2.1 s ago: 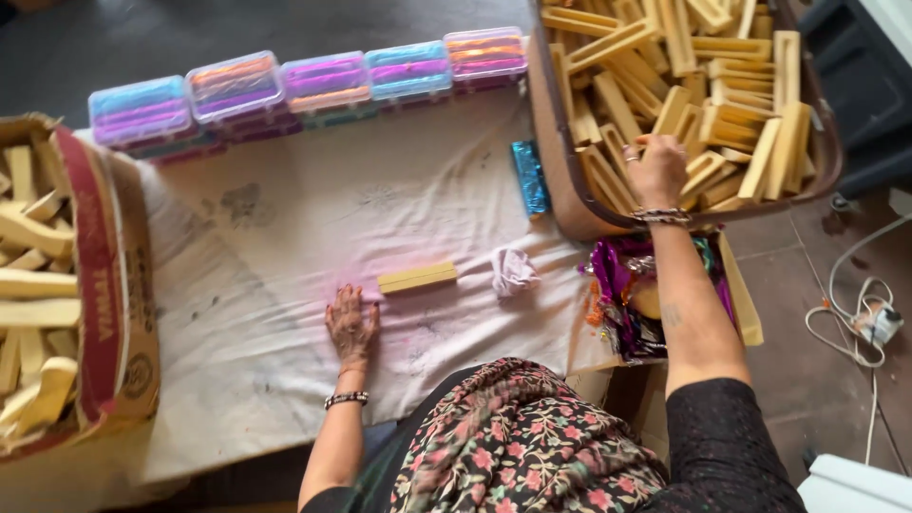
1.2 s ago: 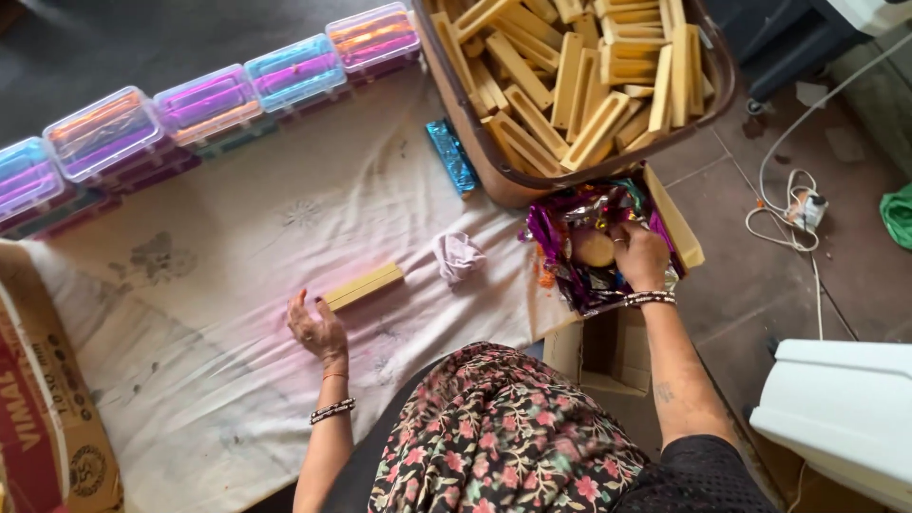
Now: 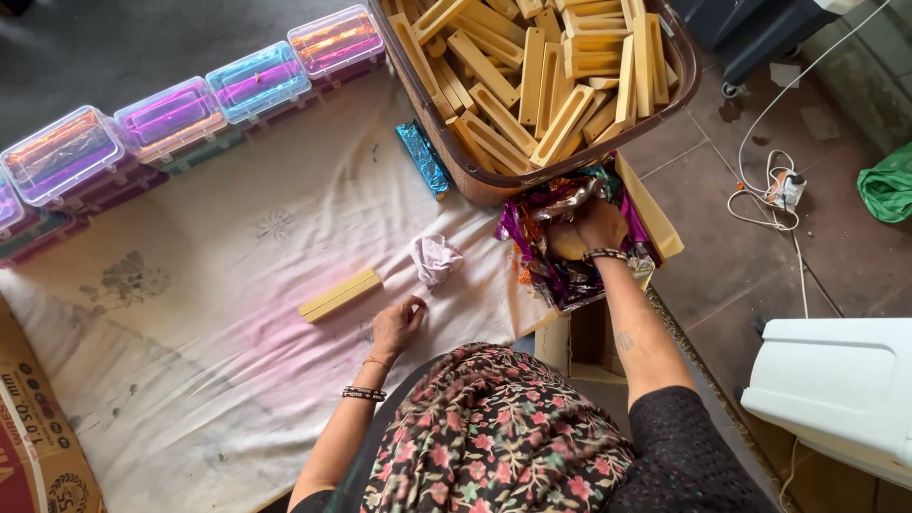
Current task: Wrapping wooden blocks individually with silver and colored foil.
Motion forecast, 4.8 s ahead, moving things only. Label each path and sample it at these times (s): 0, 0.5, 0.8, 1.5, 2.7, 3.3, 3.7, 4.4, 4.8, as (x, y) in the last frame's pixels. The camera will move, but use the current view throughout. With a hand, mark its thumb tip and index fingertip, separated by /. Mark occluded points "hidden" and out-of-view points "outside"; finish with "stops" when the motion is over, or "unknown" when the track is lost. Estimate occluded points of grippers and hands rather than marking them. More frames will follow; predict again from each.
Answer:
left hand: (424, 308)/(423, 306) (484, 284)/(488, 276) (542, 271)/(560, 259) (550, 253)/(578, 237) (552, 255)/(569, 233) (553, 254)/(569, 229) (553, 251)/(567, 227) (551, 252)/(572, 229) (552, 248)/(562, 220)
right hand: (580, 212)/(590, 211) (552, 251)/(551, 232) (576, 234)/(580, 226) (597, 248)/(597, 228) (623, 247)/(618, 237) (598, 265)/(589, 246) (622, 268)/(611, 261) (589, 240)/(582, 223) (597, 245)/(598, 237)

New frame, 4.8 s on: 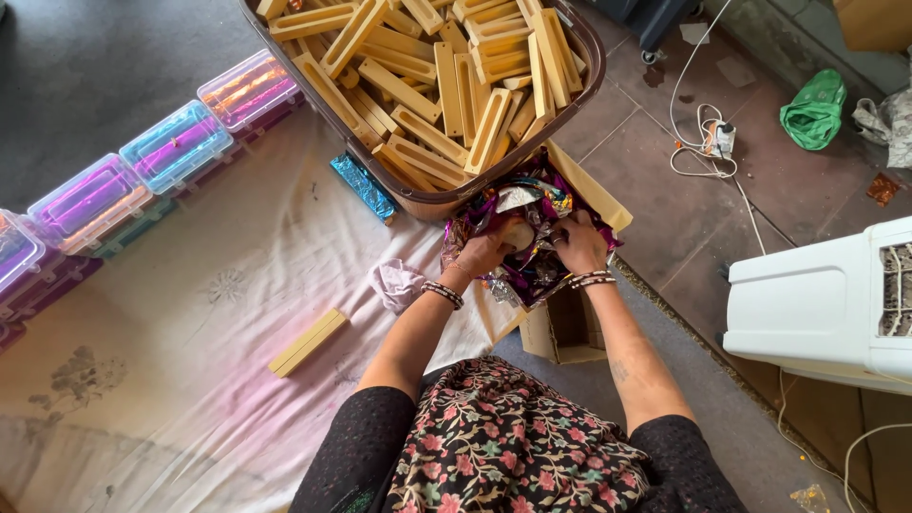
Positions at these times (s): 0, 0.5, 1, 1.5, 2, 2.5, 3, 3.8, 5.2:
bunch of colored foil sheets: (523, 229) (519, 231) (522, 231) (526, 233) (527, 234) (526, 231) (530, 233) (531, 238) (535, 255)
left hand: (512, 247)/(516, 218) (515, 242)/(515, 209) (518, 244)/(517, 211) (533, 242)/(546, 212) (515, 248)/(521, 224) (523, 241)/(523, 220) (518, 242)/(517, 211) (524, 250)/(518, 215) (526, 225)/(512, 213)
right hand: (553, 237)/(554, 229) (544, 246)/(553, 206) (550, 230)/(548, 223) (544, 249)/(540, 238) (540, 225)/(535, 202) (568, 198)/(569, 194) (546, 232)/(550, 218) (556, 228)/(559, 228) (547, 306)/(544, 299)

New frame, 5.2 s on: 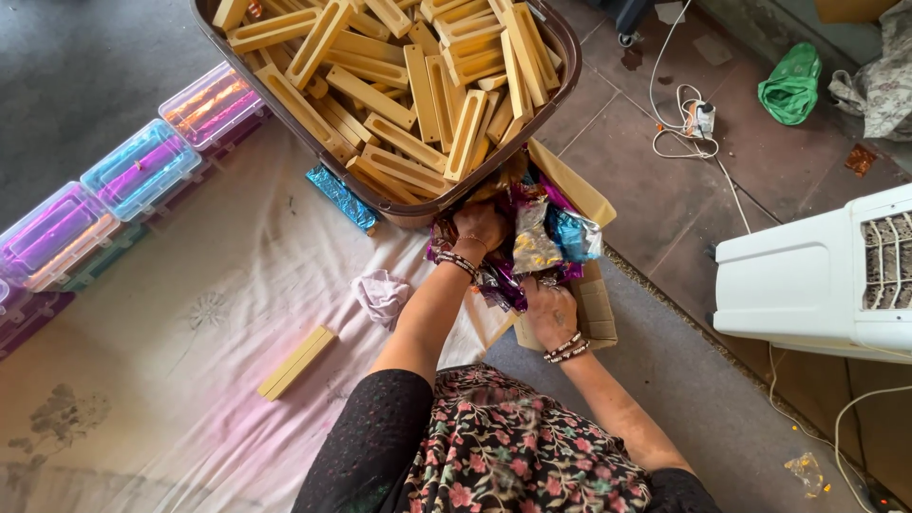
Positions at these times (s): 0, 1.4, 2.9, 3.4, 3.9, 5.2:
blue and silver foil sheet: (549, 237) (622, 348) (378, 351) (365, 384) (362, 394) (324, 349)
purple and silver foil sheet: hidden (621, 310) (358, 302) (350, 338) (348, 342) (344, 399)
bunch of colored foil sheets: (516, 242) (514, 230) (526, 266) stops
left hand: (505, 213)/(492, 202) (496, 243)/(491, 229) (321, 358)/(324, 340) (342, 366)/(345, 373) (341, 360)/(357, 365) (330, 363)/(334, 354)
right hand: (531, 292)/(528, 286) (603, 277)/(592, 275) (403, 289)/(400, 290) (390, 331)/(389, 317) (365, 366)/(363, 356) (382, 322)/(367, 303)

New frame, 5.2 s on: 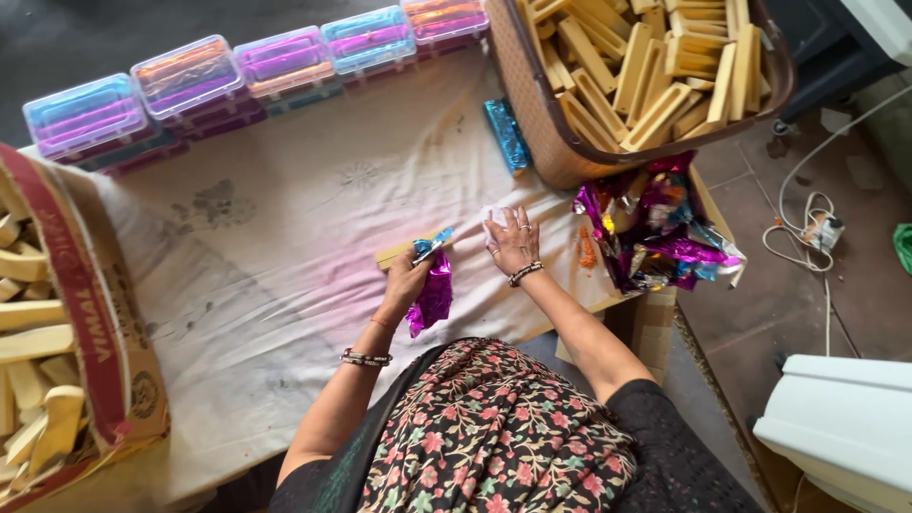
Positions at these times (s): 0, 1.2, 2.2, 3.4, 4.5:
slotted wooden block: (598, 105) (606, 113) (520, 240) (550, 266) (500, 225)
blue and silver foil sheet: (433, 244) (454, 249) (441, 256) (484, 242) (485, 249)
purple and silver foil sheet: (430, 292) (450, 296) (444, 296) (433, 312) (443, 308)
crumpled pale pink cloth: (502, 228) (549, 241) stops
left hand: (434, 256)/(438, 252) (453, 263)/(458, 259) (441, 267)/(445, 260) (437, 278)/(430, 245) (478, 298)/(493, 280)
right hand: (488, 245)/(485, 223) (605, 137)/(623, 119) (531, 257)/(535, 250) (501, 241)/(509, 219) (512, 236)/(514, 219)

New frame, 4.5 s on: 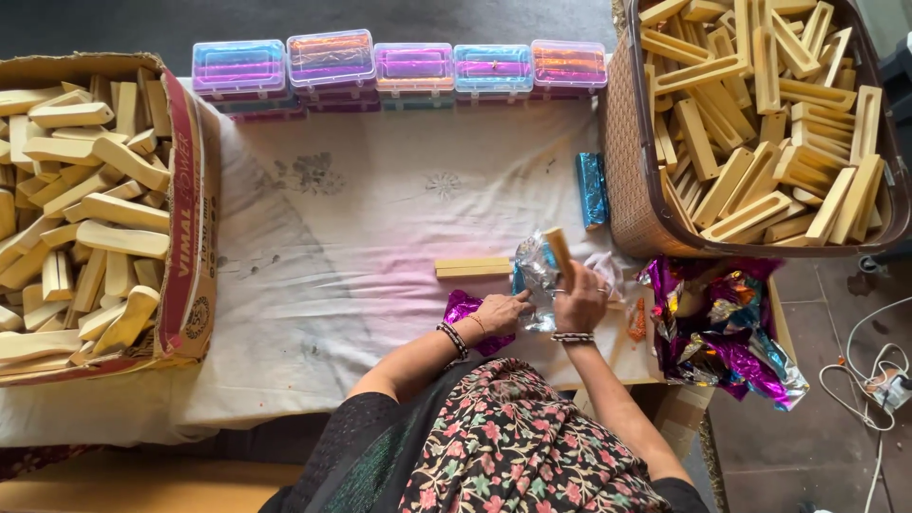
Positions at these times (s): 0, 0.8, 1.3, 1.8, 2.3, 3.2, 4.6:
slotted wooden block: (561, 259) (595, 249) (537, 262) (565, 268) (562, 269) (570, 297) (570, 297)
blue and silver foil sheet: (536, 278) (545, 267) (546, 264) (554, 261) (549, 265) (549, 278) (549, 278)
purple and silver foil sheet: (477, 322) (477, 322) (477, 322) (463, 320) (409, 321) stops
left hand: (515, 322)/(535, 310) (519, 316)/(543, 287) (513, 319)/(527, 308) (488, 306)/(503, 289) (413, 291)/(413, 276) (407, 290)/(404, 287) (407, 289)/(406, 285)
right hand: (570, 273)/(577, 258) (583, 261)/(599, 256) (538, 275)/(542, 265) (565, 284)/(572, 273) (556, 276)/(569, 259) (492, 282)/(484, 258) (491, 264)/(498, 245)

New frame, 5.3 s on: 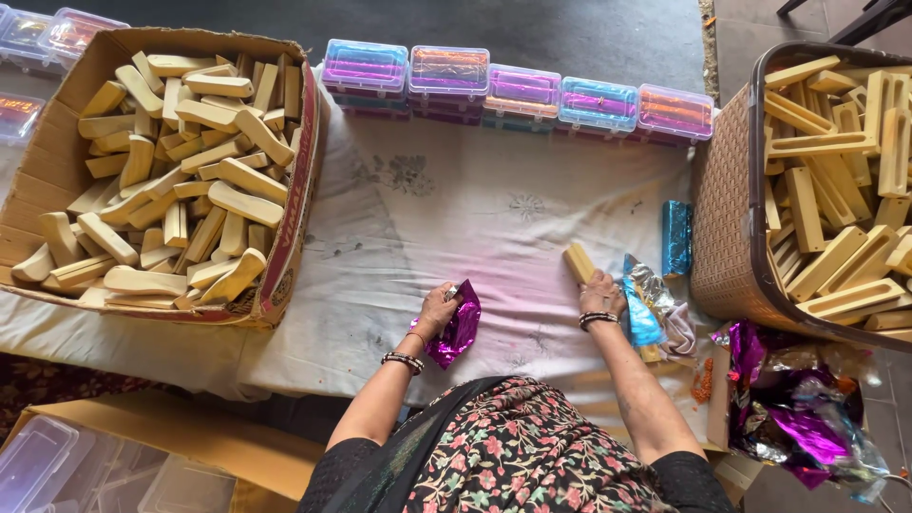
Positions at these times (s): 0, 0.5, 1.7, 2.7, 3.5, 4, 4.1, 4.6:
long wooden block: (583, 268) (599, 271) (598, 280) stops
purple and silver foil sheet: (455, 325) (454, 324) (507, 282) (505, 285) (507, 290) (509, 287) stops
left hand: (462, 294)/(459, 292) (461, 293)/(457, 293) (519, 319)/(538, 317) (502, 345)/(511, 323) (472, 314)/(474, 295) (500, 331)/(505, 299) stops
right hand: (579, 285)/(597, 273) (588, 284)/(616, 269) (533, 303)/(531, 287) (522, 303)/(524, 283) (501, 350)/(508, 299) (506, 337)/(513, 299) (517, 313)/(523, 291) (530, 267)/(540, 261)

